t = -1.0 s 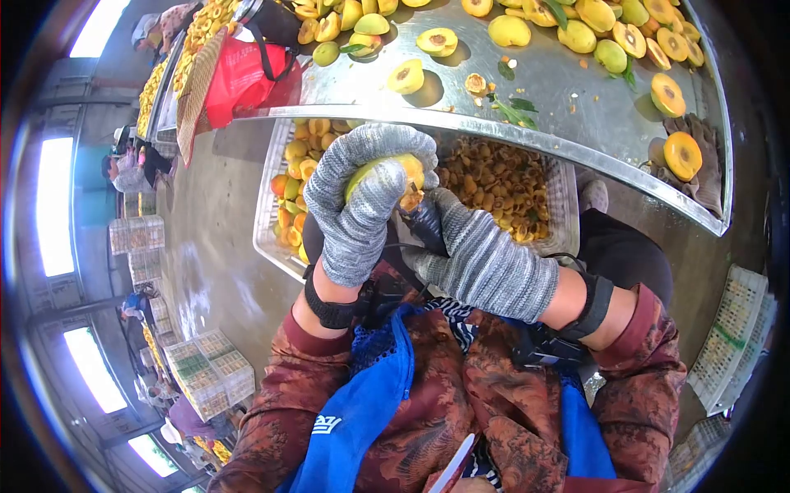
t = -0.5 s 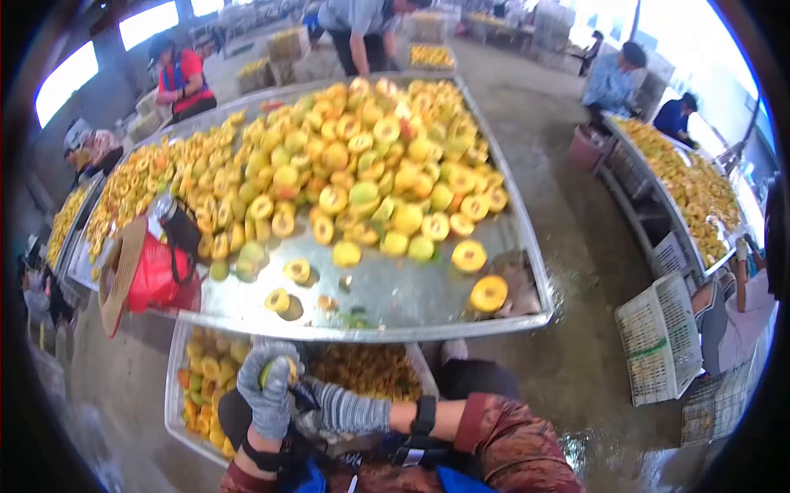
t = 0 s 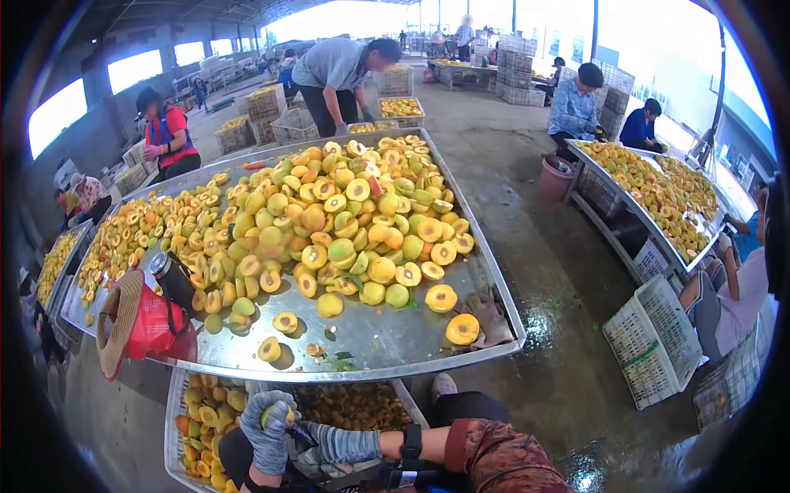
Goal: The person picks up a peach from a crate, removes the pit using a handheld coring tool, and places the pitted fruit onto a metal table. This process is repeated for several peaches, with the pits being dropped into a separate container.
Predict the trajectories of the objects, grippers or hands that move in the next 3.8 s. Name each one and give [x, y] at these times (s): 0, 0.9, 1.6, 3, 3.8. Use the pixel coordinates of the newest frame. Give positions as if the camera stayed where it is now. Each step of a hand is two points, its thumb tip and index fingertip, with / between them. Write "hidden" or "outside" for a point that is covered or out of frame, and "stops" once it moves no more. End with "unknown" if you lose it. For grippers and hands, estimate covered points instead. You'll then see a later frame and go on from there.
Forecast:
yellow-green peach half: [278, 415] [278, 413] [280, 400] [297, 403] [298, 402]
coring tool with black-wrapped handle: [301, 436] [306, 438] [308, 426] stops
left hand: [280, 402]/[282, 399] [282, 402]/[283, 399] [289, 390]/[295, 387] [308, 393]/[311, 389] [303, 388]/[310, 386]
right hand: [299, 457]/[279, 423] [301, 461]/[285, 434] [300, 445]/[300, 415] [303, 443]/[312, 445] [303, 443]/[310, 442]

